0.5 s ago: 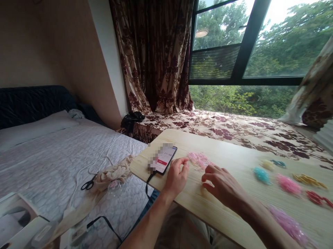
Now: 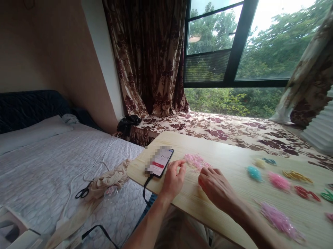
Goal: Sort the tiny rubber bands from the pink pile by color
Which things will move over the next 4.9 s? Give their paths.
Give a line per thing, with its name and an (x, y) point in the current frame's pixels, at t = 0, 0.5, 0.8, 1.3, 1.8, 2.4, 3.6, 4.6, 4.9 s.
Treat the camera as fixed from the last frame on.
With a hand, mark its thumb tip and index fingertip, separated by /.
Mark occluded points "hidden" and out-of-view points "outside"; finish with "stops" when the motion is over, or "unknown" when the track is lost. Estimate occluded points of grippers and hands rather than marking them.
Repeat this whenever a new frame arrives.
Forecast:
tiny pale yellow rubber band: (199, 183) (268, 161) (267, 160) (266, 160) hidden hidden hidden hidden hidden
tiny pink rubber band: hidden hidden hidden hidden hidden (208, 172) (214, 177) (223, 178) (223, 182)
right hand: (201, 177)/(201, 186) (259, 162)/(260, 157) (262, 159)/(264, 156) (261, 157)/(264, 153) (217, 183)/(210, 180) (215, 179)/(207, 172) (232, 186)/(215, 176) (238, 183)/(223, 181) (232, 180)/(224, 179)

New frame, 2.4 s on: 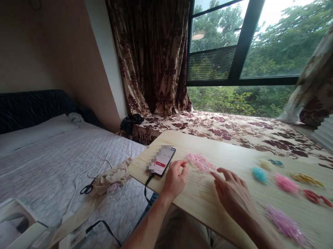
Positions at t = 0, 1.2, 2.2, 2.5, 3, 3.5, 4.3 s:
tiny pink rubber band: (211, 172) (216, 177) (226, 179) (226, 182) (228, 182) (256, 191) (302, 187)
right hand: (218, 180)/(209, 172) (235, 187)/(217, 177) (241, 184)/(226, 182) (235, 181)/(227, 180) (231, 179)/(231, 186) (258, 188)/(257, 194) (296, 186)/(302, 184)

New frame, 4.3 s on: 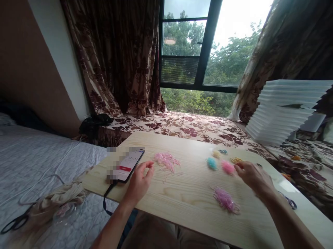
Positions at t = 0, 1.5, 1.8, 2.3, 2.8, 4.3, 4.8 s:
tiny pale yellow rubber band: hidden hidden hidden (175, 175) (175, 171) (177, 186) (178, 187)
right hand: (232, 166)/(235, 164) (185, 174)/(174, 169) (185, 176)/(172, 169) (187, 176)/(174, 174) (186, 176)/(173, 170) (181, 185)/(175, 185) (181, 182)/(179, 189)

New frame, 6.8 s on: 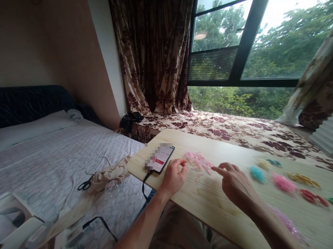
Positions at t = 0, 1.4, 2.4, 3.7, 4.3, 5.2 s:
tiny pink rubber band: (210, 169) (214, 172) (213, 173) (220, 168) (220, 172) (292, 183)
left hand: (184, 165)/(188, 162) (184, 165)/(188, 162) (184, 165)/(187, 162) (162, 157)/(163, 156) (188, 170)/(190, 166) (187, 173)/(190, 169)
right hand: (227, 177)/(210, 169) (215, 169)/(213, 174) (216, 172)/(213, 172) (220, 167)/(220, 171) (221, 168)/(219, 173) (290, 184)/(290, 178)

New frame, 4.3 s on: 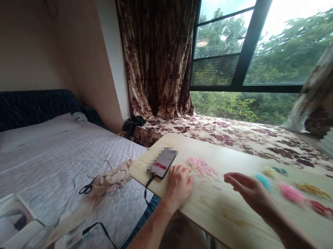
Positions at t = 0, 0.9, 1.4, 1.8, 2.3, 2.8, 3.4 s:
tiny pink rubber band: (225, 180) (303, 195) hidden hidden hidden hidden hidden
right hand: (226, 175)/(223, 181) (300, 195)/(300, 189) (301, 195)/(293, 195) (236, 185)/(221, 178) (233, 186)/(216, 178) (237, 182)/(221, 174) (238, 182)/(221, 177)

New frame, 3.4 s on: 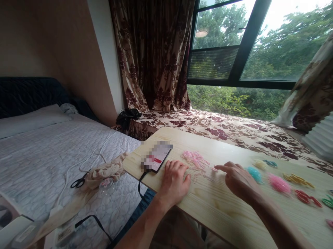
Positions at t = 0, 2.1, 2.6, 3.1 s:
tiny pink rubber band: (214, 168) (289, 184) hidden hidden
left hand: (187, 174)/(190, 169) (187, 170)/(192, 160) (188, 172)/(193, 165) (187, 175)/(194, 166)
right hand: (230, 174)/(215, 169) (289, 183)/(293, 191) (295, 175)/(297, 189) (222, 176)/(223, 180)

